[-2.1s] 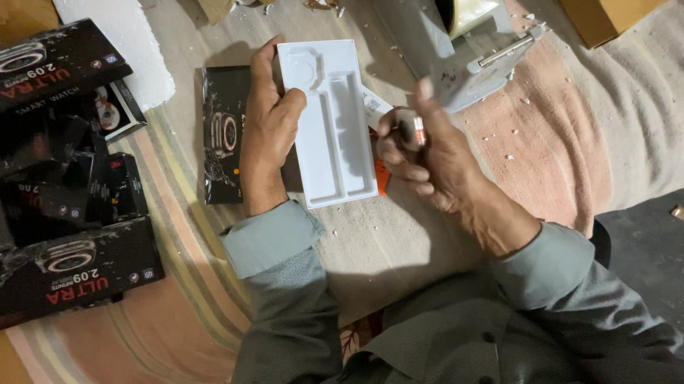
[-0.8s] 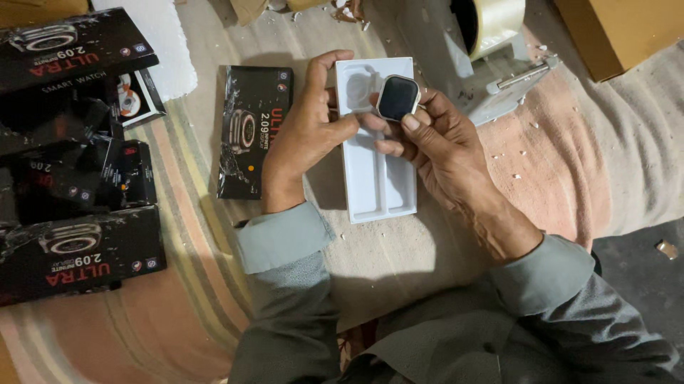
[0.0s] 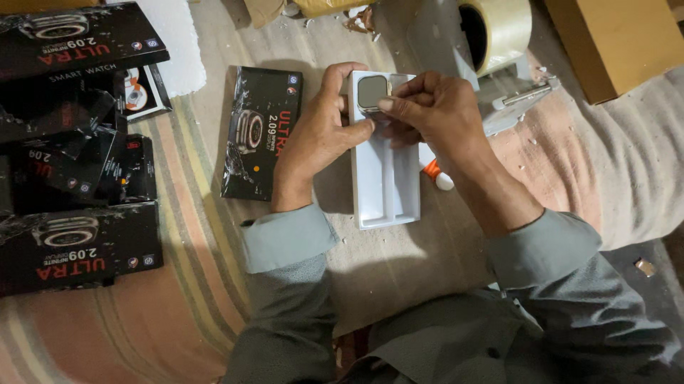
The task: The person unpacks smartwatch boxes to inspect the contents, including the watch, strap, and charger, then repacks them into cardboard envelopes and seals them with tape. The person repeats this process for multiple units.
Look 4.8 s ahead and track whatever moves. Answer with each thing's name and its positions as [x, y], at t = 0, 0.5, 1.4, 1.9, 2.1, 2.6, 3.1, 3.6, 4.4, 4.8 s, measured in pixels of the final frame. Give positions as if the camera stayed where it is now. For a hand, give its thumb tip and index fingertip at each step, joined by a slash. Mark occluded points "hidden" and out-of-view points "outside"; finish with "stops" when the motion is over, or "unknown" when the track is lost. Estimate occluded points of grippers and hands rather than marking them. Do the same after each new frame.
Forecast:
white plastic box tray: [385, 150] [376, 147] [307, 109] [319, 106] [332, 108] [359, 117] [371, 118] [288, 105] [301, 111] [304, 112]
smartwatch body: [372, 93] [357, 92] [264, 66] [276, 66] [293, 67] [327, 74] [341, 78] [244, 67] [262, 70] [266, 69]
white charging cable: [444, 180] [444, 180] [444, 180] [465, 151] [461, 158] [440, 149] [363, 131] [295, 129] [305, 136] [308, 139]
orange strap with holes: [409, 181] [409, 181] [409, 181] [409, 181] [409, 181] [409, 181] [409, 181] [409, 181] [409, 181] [384, 185]
orange strap with buckle: [432, 170] [432, 170] [432, 170] [432, 170] [432, 170] [432, 170] [432, 170] [432, 170] [406, 148] [414, 185]
left hand: [370, 125]/[361, 66] [357, 109]/[346, 65] [274, 96]/[262, 63] [282, 96]/[274, 64] [296, 96]/[290, 59] [329, 101]/[323, 67] [339, 105]/[332, 72] [239, 84]/[239, 66] [255, 84]/[259, 71] [258, 87]/[262, 72]
right hand: [390, 98]/[398, 96] [406, 105]/[408, 101] [445, 168]/[436, 144] [463, 171]/[445, 175] [456, 174]/[438, 182] [437, 168]/[423, 176] [379, 145]/[398, 146] [446, 149]/[448, 144] [420, 160]/[442, 145] [407, 186]/[389, 180]

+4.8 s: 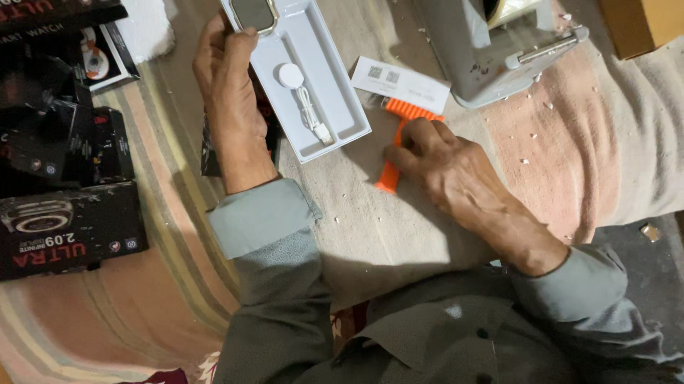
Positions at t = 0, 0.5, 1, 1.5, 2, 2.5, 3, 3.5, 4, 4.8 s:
white plastic box tray: [299, 68] [338, 81] [361, 84] [323, 75] [317, 76] [337, 77] [356, 96] [351, 92] [297, 67] [307, 73]
smartwatch body: [253, 13] [303, 16] [330, 19] [278, 17] [277, 15] [304, 12] [343, 26] [333, 22] [250, 7] [266, 13]
white charging cable: [303, 101] [335, 115] [360, 121] [323, 105] [321, 108] [334, 113] [342, 133] [340, 129] [306, 98] [312, 107]
orange strap with holes: [393, 160] [419, 98] [383, 100] [345, 79] [343, 84] [360, 94] [372, 119] [367, 118] [323, 66] [330, 74]
orange strap with buckle: [411, 111] [411, 111] [411, 111] [411, 111] [422, 149] [449, 124] [397, 129] [366, 130] [338, 91] [342, 102]
white paper leaflet: [401, 85] [401, 85] [401, 85] [401, 85] [401, 85] [401, 85] [400, 86] [400, 87] [399, 88] [396, 111]
left hand: [244, 36]/[248, 17] [296, 46]/[288, 17] [319, 46]/[321, 12] [265, 35]/[261, 21] [266, 36]/[271, 16] [289, 30]/[293, 16] [320, 45]/[338, 21] [310, 41]/[327, 21] [238, 31]/[244, 14] [253, 30]/[257, 13]
right hand: [415, 156]/[395, 149] [425, 98]/[427, 86] [393, 83]/[406, 86] [451, 146]/[465, 136] [446, 160]/[448, 149] [479, 129]/[471, 116] [413, 109]/[400, 92] [383, 86]/[373, 55] [422, 116]/[435, 89] [408, 125]/[424, 109]

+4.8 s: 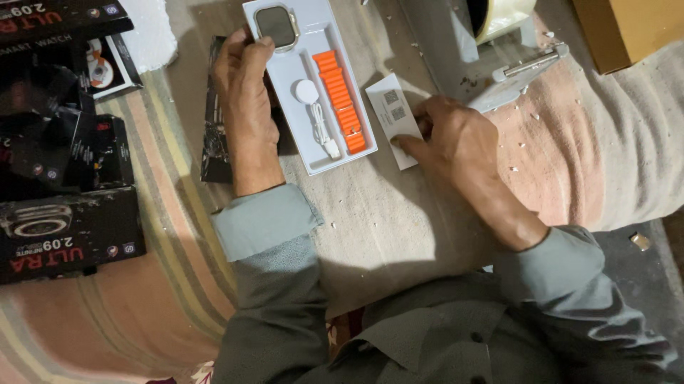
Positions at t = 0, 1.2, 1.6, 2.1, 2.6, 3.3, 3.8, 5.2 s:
white plastic box tray: [312, 83] [364, 96] [365, 105] [376, 102] [402, 99] hidden hidden hidden
smartwatch body: [275, 27] [333, 37] [339, 51] [359, 42] hidden hidden hidden hidden
orange strap with holes: [335, 85] [387, 81] [386, 101] [392, 99] [399, 97] hidden hidden hidden
orange strap with buckle: [344, 112] [398, 138] [391, 147] [393, 146] [402, 144] hidden hidden hidden
white paper leaflet: [397, 121] [371, 111] [364, 129] [366, 123] hidden hidden hidden hidden
black smartwatch box lid: [220, 123] [220, 123] [220, 123] [279, 110] [362, 88] [412, 106] [410, 100] [313, 101]
left hand: [262, 43]/[266, 26] [316, 51]/[311, 37] [303, 64]/[288, 53] [292, 74]/[226, 35] [322, 47]/[334, 52] [370, 53]/[361, 42] [355, 48]/[324, 21] [297, 53]/[278, 8]
right hand: [408, 135]/[423, 119] [401, 105]/[410, 104] [397, 126]/[397, 137] [404, 125]/[396, 133] [408, 125]/[394, 129] [402, 127]/[383, 127] [407, 124]/[392, 126] [469, 228]/[481, 141]

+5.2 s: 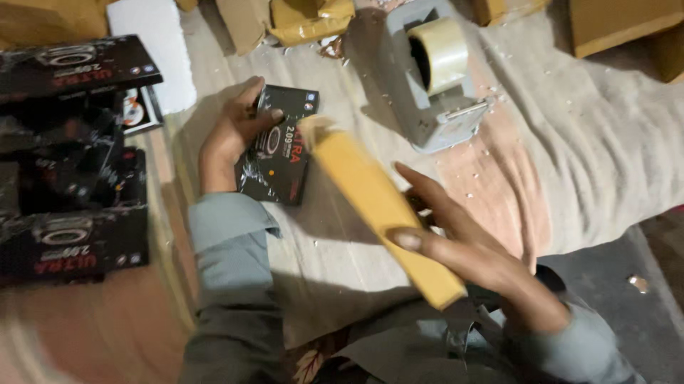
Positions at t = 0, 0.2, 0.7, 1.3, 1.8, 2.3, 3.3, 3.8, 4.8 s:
black smartwatch box lid: [278, 144] [219, 146] [292, 191] [486, 122] [534, 135] [518, 166] [466, 158] [467, 151] [437, 144]
yellow cardboard mailer: [383, 211] [296, 176] [295, 182] [295, 188] [309, 178] [308, 177] [306, 185] [305, 187] [374, 180]
left hand: [276, 115]/[261, 84] [200, 118]/[194, 103] [239, 134]/[250, 118] [280, 95]/[264, 96] [316, 91]/[309, 77] [299, 80]/[297, 78] [341, 117]/[338, 115] [333, 116]/[330, 116] [280, 61]/[303, 102]
right hand: [406, 231]/[418, 166] [329, 197]/[349, 161] [320, 173]/[323, 138] [484, 147]/[488, 144] [504, 163]/[504, 153] [496, 188]/[508, 166] [463, 180]/[467, 163] [466, 171]/[466, 154] [402, 162]/[448, 137]

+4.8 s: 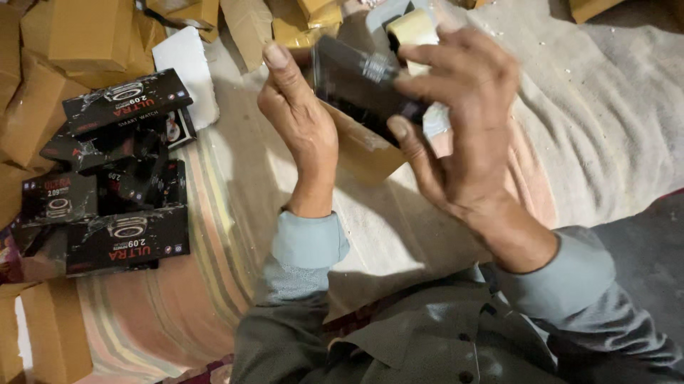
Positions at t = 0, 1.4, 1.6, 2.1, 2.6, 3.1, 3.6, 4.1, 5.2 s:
black smartwatch box lid: [366, 87] [353, 109] hidden hidden hidden hidden hidden hidden hidden
yellow cardboard mailer: [361, 144] [357, 120] [352, 125] [350, 125] [345, 123] [326, 157] [337, 150] [337, 146] [330, 153]
strip of clear tape: hidden hidden hidden hidden hidden hidden hidden [438, 84] [446, 132]
left hand: [274, 55]/[310, 91] [312, 80]/[327, 59] [319, 81]/[331, 64] [339, 91]/[345, 76] [387, 151]/[334, 100] [385, 158]/[377, 116] [399, 153]/[390, 117] [400, 148]/[392, 102] [428, 135]/[389, 110]
right hand: [381, 124]/[403, 92] [376, 107]/[378, 80] [378, 98]/[370, 85] [375, 126]/[364, 94] [405, 168]/[358, 111] [443, 132]/[431, 122] [431, 68]/[445, 83] [435, 63]/[449, 65] [451, 130]/[457, 133]

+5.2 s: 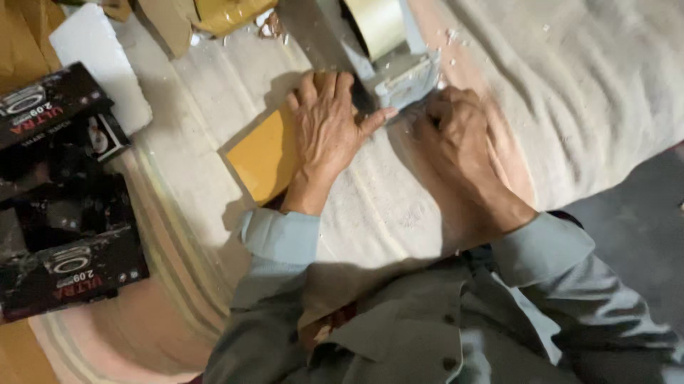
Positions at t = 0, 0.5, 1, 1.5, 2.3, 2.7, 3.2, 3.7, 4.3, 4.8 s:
yellow cardboard mailer: [286, 144] [269, 182] [258, 192] [266, 187] [264, 184] [264, 189] [328, 194] [345, 202] [312, 164] [311, 174]
strip of clear tape: [415, 112] [348, 190] [319, 181] [321, 173] [319, 176] [309, 168] [322, 199] [341, 197] [310, 151] [307, 172]
left hand: [395, 116]/[349, 88] [349, 206]/[313, 135] [348, 205]/[275, 154] [301, 191]/[256, 159] [343, 207]/[288, 139] [328, 215]/[276, 124] [400, 210]/[256, 176] [329, 214]/[315, 137] [287, 185]/[242, 158] [286, 181]/[254, 183]
right hand: [419, 110]/[427, 113] [368, 193]/[364, 197] [330, 182]/[296, 119] [324, 180]/[310, 120] [321, 180]/[316, 126] [316, 173]/[316, 107] [322, 207]/[270, 70] [339, 231]/[269, 89] [313, 186]/[325, 118] [321, 156]/[335, 141]

